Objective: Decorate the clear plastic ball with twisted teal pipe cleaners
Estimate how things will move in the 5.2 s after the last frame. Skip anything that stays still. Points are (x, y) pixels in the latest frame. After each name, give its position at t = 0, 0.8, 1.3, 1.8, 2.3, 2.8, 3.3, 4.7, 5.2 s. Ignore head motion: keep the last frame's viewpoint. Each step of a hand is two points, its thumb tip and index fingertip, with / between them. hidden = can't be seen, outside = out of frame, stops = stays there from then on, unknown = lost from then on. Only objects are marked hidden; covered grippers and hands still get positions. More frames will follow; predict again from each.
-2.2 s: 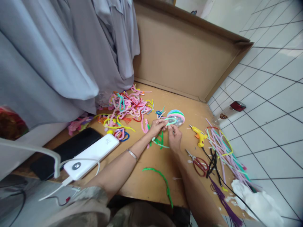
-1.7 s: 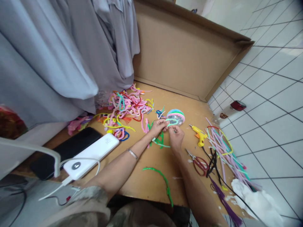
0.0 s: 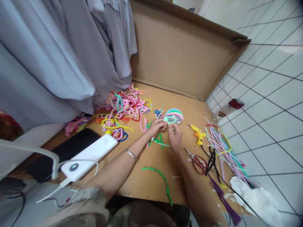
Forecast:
left hand: (169, 123)/(165, 125) (169, 123)/(165, 125) (169, 123)/(165, 125) (170, 123)/(166, 125) (170, 124)/(166, 126) (171, 125)/(167, 128) (169, 122)/(166, 125) (169, 124)/(166, 127) (171, 129)/(167, 132)
right hand: (169, 125)/(166, 128) (169, 124)/(167, 127) (169, 124)/(167, 127) (170, 124)/(167, 128) (170, 124)/(168, 129) (171, 125)/(169, 129) (170, 125)/(167, 127) (168, 126)/(166, 130) (179, 125)/(175, 123)

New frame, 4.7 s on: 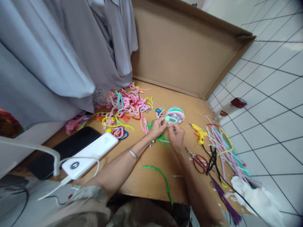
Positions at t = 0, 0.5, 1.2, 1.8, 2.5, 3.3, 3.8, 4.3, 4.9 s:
mint-teal looped pipe cleaner piece: (169, 120) (172, 125) (173, 127) (171, 119) (172, 120) (174, 121) (174, 122) (175, 123) (172, 121)
left hand: (170, 123)/(167, 125) (172, 128)/(168, 130) (172, 131)/(169, 132) (170, 123)/(170, 124) (170, 117)/(169, 117) (172, 119)/(170, 119) (173, 121)/(172, 119) (173, 121)/(172, 120) (171, 118)/(169, 118)
right hand: (169, 125)/(167, 129) (180, 124)/(176, 122) (181, 124)/(175, 113) (176, 124)/(168, 124) (175, 121)/(174, 127) (174, 124)/(170, 124) (174, 124)/(169, 125) (179, 119)/(176, 125) (173, 122)/(174, 127)

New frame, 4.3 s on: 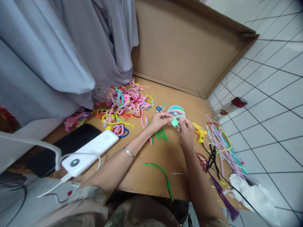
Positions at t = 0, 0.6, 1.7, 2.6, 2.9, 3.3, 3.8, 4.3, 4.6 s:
mint-teal looped pipe cleaner piece: (176, 122) (174, 119) (173, 120) (171, 119) (172, 119) (173, 121) (174, 119) (168, 111) (168, 111)
left hand: (175, 120)/(173, 119) (172, 117)/(170, 117) (174, 117)/(171, 121) (172, 114)/(169, 121) (172, 115)/(169, 120) (175, 117)/(170, 121) (172, 115)/(171, 122) (170, 112)/(166, 117) (170, 112)/(166, 117)
right hand: (180, 118)/(177, 124) (175, 120)/(175, 125) (174, 121)/(172, 124) (173, 122)/(172, 124) (171, 122)/(171, 125) (173, 124)/(173, 126) (176, 124)/(175, 126) (172, 122)/(170, 124) (171, 124)/(168, 125)

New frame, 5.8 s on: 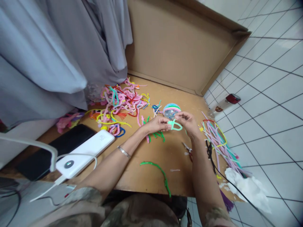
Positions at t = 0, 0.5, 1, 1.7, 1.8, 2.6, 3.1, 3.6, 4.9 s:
mint-teal looped pipe cleaner piece: (173, 125) (169, 114) (169, 114) (170, 116) (169, 116) (170, 117) (172, 118) stops
left hand: (173, 128)/(168, 129) (169, 116)/(166, 118) (171, 117)/(166, 120) (168, 113)/(164, 121) (166, 111)/(164, 120) (171, 116)/(168, 119) (172, 119)/(170, 119) (173, 120)/(171, 118) (173, 121)/(168, 118)
right hand: (175, 117)/(175, 118) (170, 120)/(168, 118) (170, 119)/(169, 120) stops

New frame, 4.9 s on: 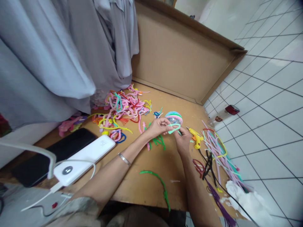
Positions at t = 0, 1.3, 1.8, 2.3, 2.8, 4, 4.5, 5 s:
left hand: (175, 130)/(169, 127) (173, 126)/(173, 126) (174, 127)/(171, 126) (174, 126)/(172, 125) (173, 125)/(170, 126) (171, 123)/(170, 125) (171, 122)/(168, 124) (173, 128)/(168, 129)

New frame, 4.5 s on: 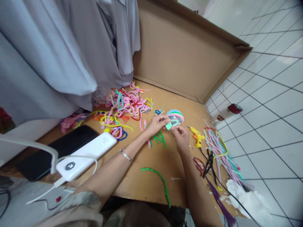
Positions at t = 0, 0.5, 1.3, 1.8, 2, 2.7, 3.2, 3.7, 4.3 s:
mint-teal looped pipe cleaner piece: (171, 125) (173, 122) (171, 120) (168, 118) (170, 121) (173, 129) (171, 126) (167, 120) (167, 122)
left hand: (172, 120)/(169, 123) (174, 126)/(170, 127) (173, 123)/(168, 125) (171, 121)/(167, 123) (171, 126)/(168, 127) (173, 134)/(168, 135) (171, 130)/(168, 131) (169, 124)/(167, 125) (167, 126)/(166, 126)
right hand: (172, 127)/(172, 131) (173, 126)/(171, 129) (171, 127)/(169, 126) (173, 127)/(171, 128) (177, 126)/(175, 128) (177, 122)/(174, 124) (174, 121)/(173, 120) (170, 125)/(167, 124) (166, 125)/(165, 126)

